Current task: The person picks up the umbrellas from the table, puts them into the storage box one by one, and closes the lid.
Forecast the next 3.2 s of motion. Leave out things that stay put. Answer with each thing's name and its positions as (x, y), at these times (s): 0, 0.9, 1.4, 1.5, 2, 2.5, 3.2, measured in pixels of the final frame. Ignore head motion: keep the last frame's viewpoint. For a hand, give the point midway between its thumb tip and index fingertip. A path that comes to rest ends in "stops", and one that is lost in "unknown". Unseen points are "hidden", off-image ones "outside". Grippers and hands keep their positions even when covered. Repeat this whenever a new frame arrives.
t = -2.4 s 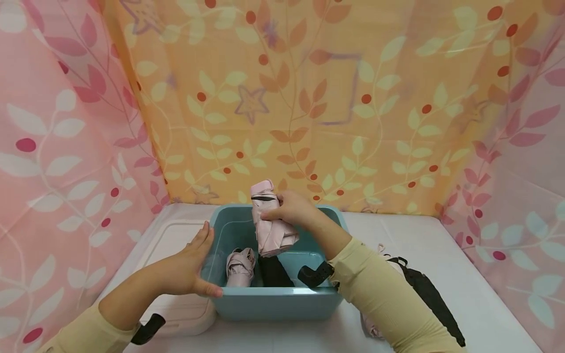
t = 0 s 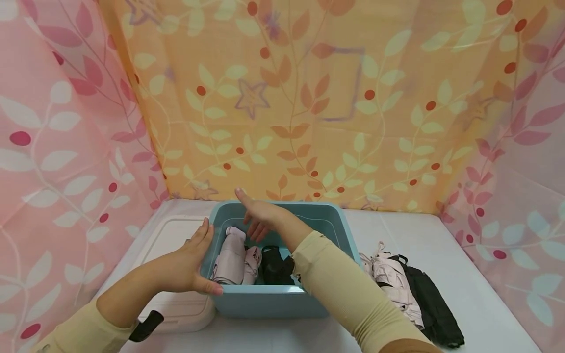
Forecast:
right hand: (237, 209) (250, 198) (293, 181) (303, 180) (360, 187) (407, 215) (441, 262)

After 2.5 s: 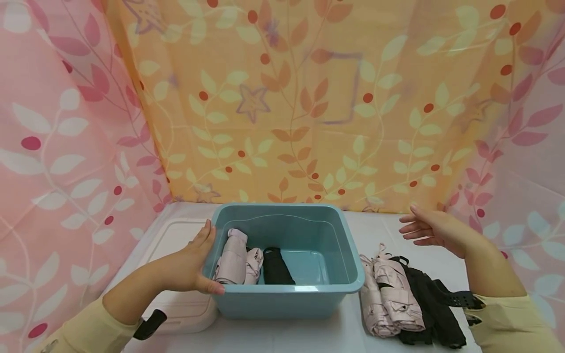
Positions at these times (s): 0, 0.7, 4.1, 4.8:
black folded umbrella with wrist loop: (439, 310) (439, 310) (441, 309) (444, 297)
right hand: (406, 216) (441, 262) (438, 297) (442, 288)

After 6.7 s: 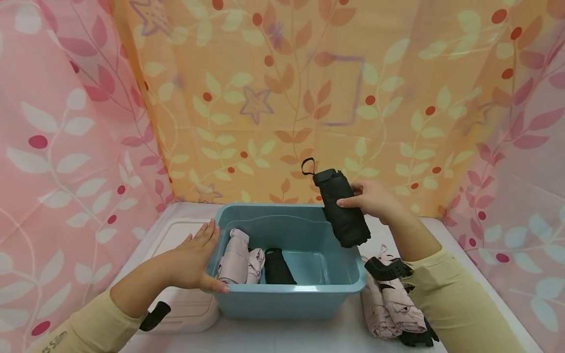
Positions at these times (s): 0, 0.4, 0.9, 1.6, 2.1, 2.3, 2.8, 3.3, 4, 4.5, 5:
black folded umbrella with wrist loop: (342, 208) (308, 218) (289, 234) (284, 244) (274, 262) stops
right hand: (340, 201) (305, 211) (284, 226) (279, 237) (275, 229) (277, 222) (277, 219) (276, 218) (286, 205) (328, 198) (371, 213)

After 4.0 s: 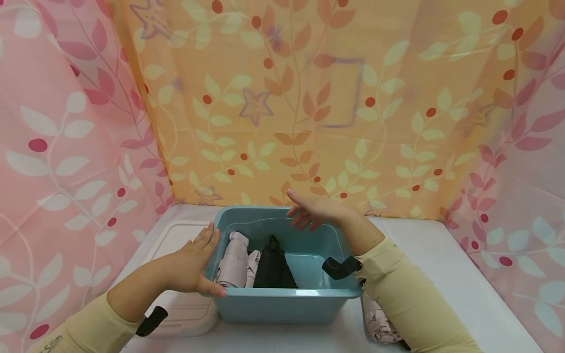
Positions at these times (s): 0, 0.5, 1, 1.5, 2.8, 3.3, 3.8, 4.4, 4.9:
pink folded umbrella with black lining: (401, 303) (401, 303) (401, 303) (401, 303) (398, 298) (397, 295) (401, 270) (395, 235) (356, 213)
right hand: (285, 208) (327, 201) (371, 215) (400, 244) (397, 286) (396, 285) (400, 257) (393, 218) (351, 200)

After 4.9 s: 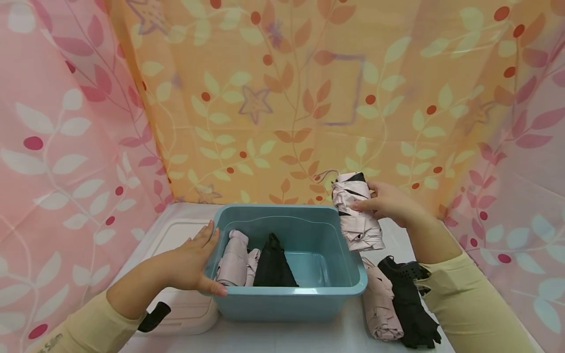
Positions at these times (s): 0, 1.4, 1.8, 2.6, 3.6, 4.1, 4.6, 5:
pink folded umbrella with black lining: (357, 212) (295, 228) (292, 239) (296, 252) (304, 268) stops
right hand: (352, 198) (291, 217) (286, 228) (291, 245) (291, 230) (288, 224) (291, 213) (302, 198)

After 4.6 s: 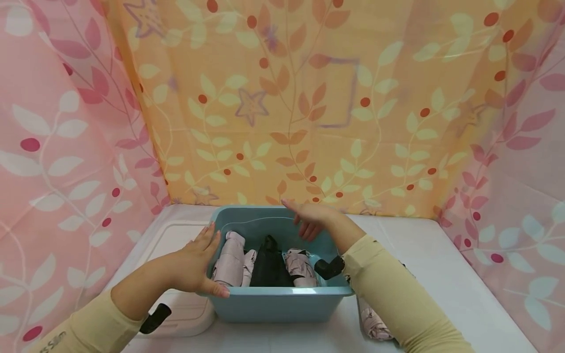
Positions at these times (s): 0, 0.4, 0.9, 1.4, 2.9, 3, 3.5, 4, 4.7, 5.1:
black folded umbrella with ruffled edge: hidden (406, 309) (406, 309) (406, 309) (406, 309) (406, 309) (407, 303) (404, 299) (410, 288) (413, 268)
right hand: (286, 214) (298, 199) (331, 193) (377, 214) (412, 282) (410, 289) (405, 294) (400, 292) (409, 281) (414, 256)

